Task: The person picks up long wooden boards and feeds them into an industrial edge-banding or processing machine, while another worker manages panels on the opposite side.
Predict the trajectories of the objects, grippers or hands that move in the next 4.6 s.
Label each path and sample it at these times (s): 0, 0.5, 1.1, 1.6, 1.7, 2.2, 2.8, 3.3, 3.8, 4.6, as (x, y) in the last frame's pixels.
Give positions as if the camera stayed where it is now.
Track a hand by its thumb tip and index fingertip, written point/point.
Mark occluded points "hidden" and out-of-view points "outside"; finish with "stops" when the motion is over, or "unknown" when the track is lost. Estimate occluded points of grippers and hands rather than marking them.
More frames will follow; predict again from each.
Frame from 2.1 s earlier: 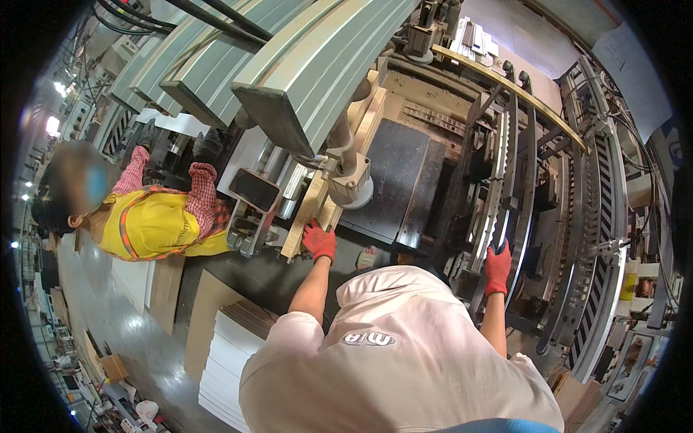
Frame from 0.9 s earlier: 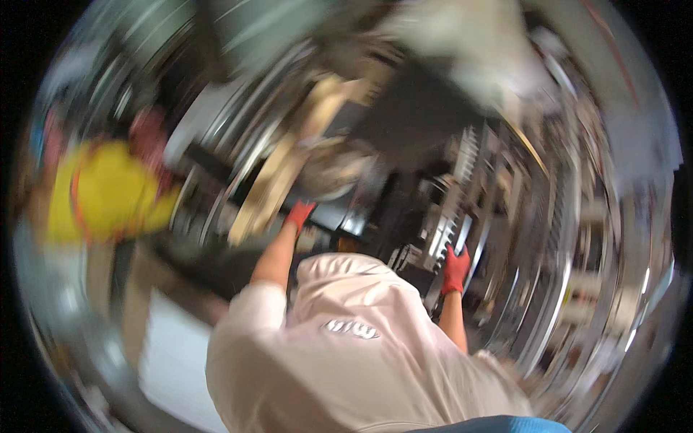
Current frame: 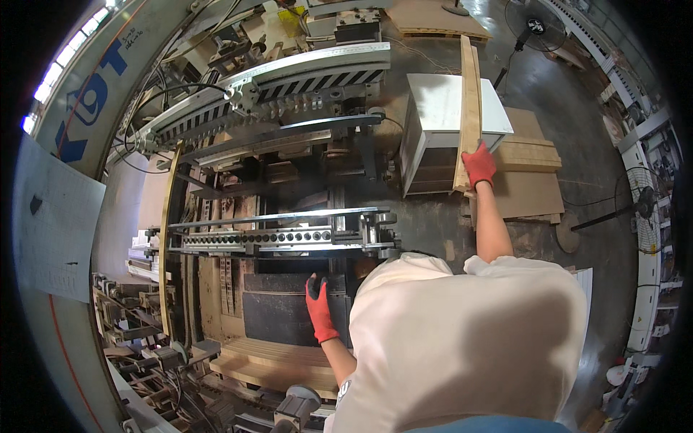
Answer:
long light wooden board: (471, 111) (416, 88) (298, 234) (260, 235) (261, 220) (265, 267) (265, 288) (263, 295) (264, 287) (293, 275)
left hand: (325, 282)/(316, 274) (313, 267)/(306, 249) (289, 373)/(286, 365) (278, 369)/(278, 376) (272, 358)/(273, 363) (268, 343)/(273, 367) (272, 348)/(278, 374) (267, 342)/(271, 366) (273, 344)/(275, 365) (299, 354)/(303, 365)
right hand: (465, 153)/(482, 142) (398, 143)/(387, 132) (309, 169)/(309, 173) (262, 183)/(277, 170) (267, 170)/(281, 158) (269, 161)/(281, 164) (262, 163)/(268, 160) (253, 182)/(255, 177) (261, 176)/(264, 169) (291, 178)/(290, 174)

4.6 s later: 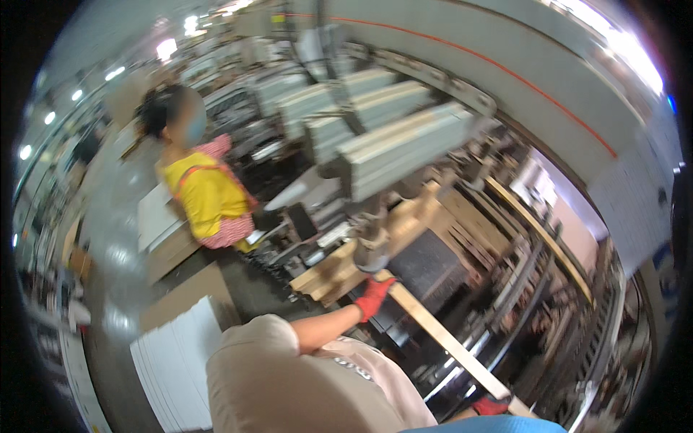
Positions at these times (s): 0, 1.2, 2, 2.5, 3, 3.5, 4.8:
long light wooden board: (455, 346) (504, 378) (484, 346) (488, 338) (489, 339) (480, 330) (483, 331)
left hand: (396, 280)/(384, 269) (412, 324)/(425, 311) (395, 256)/(395, 255) (397, 257)/(395, 251) (405, 256)/(398, 253) (403, 257)/(396, 247) (434, 297)/(448, 277)
right hand: (501, 387)/(503, 387) outside (501, 361)/(501, 378) (508, 355)/(507, 375) (509, 356)/(508, 377) (512, 358)/(512, 373) (502, 363)/(506, 363)

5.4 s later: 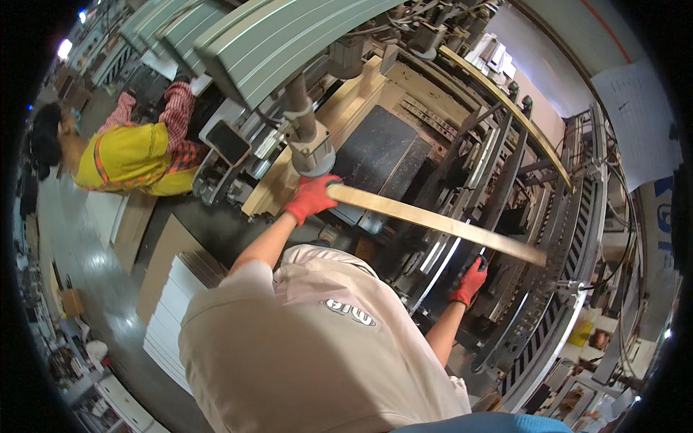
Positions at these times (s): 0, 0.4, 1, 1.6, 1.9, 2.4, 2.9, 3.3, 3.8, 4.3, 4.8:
long light wooden board: (439, 223) (409, 230) (351, 141) (347, 127) (346, 126) (341, 128) (343, 130) (343, 134) (347, 137) (338, 148) (333, 159)
left hand: (338, 205)/(339, 184) (302, 237)/(301, 219) (299, 208)/(285, 196) (307, 188)/(291, 180) (307, 186)/(290, 181) (294, 188)/(280, 183) (314, 199)/(302, 188) (306, 188)/(302, 180) (308, 183)/(304, 177) (306, 184)/(300, 178) (298, 204)/(288, 190)

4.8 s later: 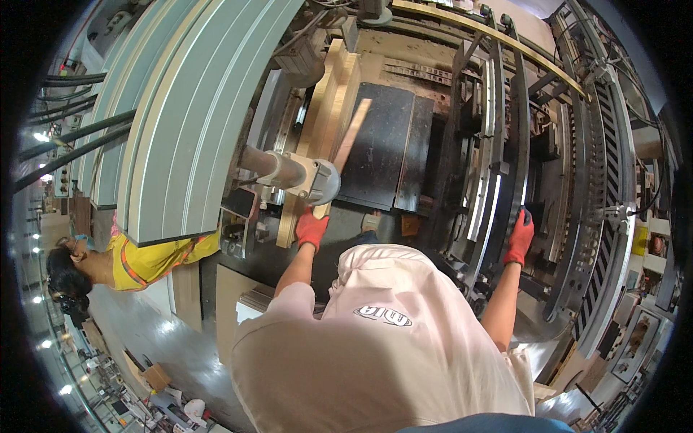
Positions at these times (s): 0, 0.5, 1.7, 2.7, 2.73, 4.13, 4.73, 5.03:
long light wooden board: (341, 159) (335, 186) (331, 212) (318, 239) (314, 234) (332, 139) (328, 183) (342, 136)
left hand: (327, 217)/(312, 207) (319, 246)/(305, 236) (320, 280)/(304, 274) (295, 303)/(282, 299) (296, 303)/(282, 299) (349, 206)/(333, 199) (346, 206)/(333, 205) (411, 209)/(402, 189)

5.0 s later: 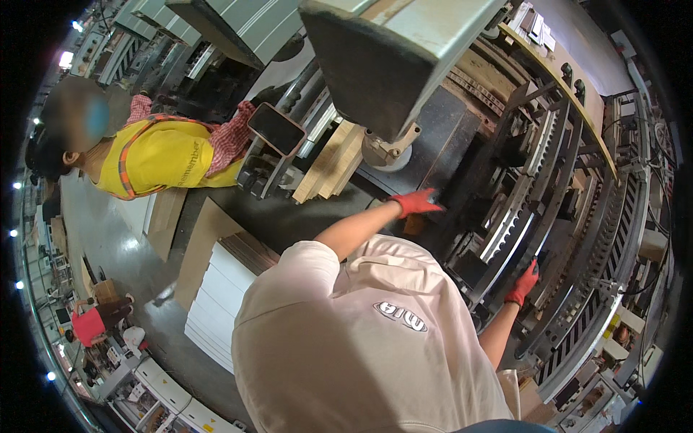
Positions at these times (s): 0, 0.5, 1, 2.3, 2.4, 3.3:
long light wooden board: hidden hidden (472, 411) (555, 394) (560, 363) (515, 209)
left hand: (439, 212)/(434, 189) (497, 285)/(504, 273) (493, 270)/(500, 261) (522, 285)/(540, 258) (523, 274)/(538, 247) (420, 127)/(414, 117)
right hand: (533, 260)/(530, 255) (529, 268)/(526, 263) (501, 345)/(508, 356) (551, 384)/(556, 392) (564, 372)/(573, 373) (552, 247)/(546, 250)

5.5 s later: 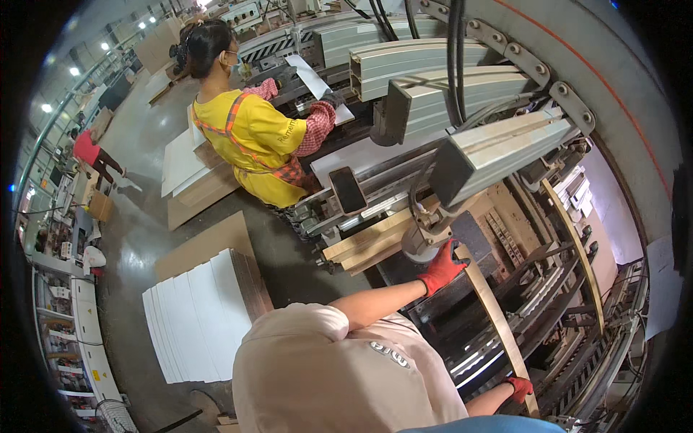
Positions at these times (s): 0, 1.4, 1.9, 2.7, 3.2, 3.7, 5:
long light wooden board: (498, 319) (501, 323) (493, 336) outside (493, 363) (489, 382) (506, 349)
left hand: (467, 263)/(455, 239) (468, 261)/(462, 237) (452, 268)/(448, 251) (456, 354)/(468, 350) (495, 266)/(507, 260) (480, 318)/(490, 280) (444, 234)/(445, 235)

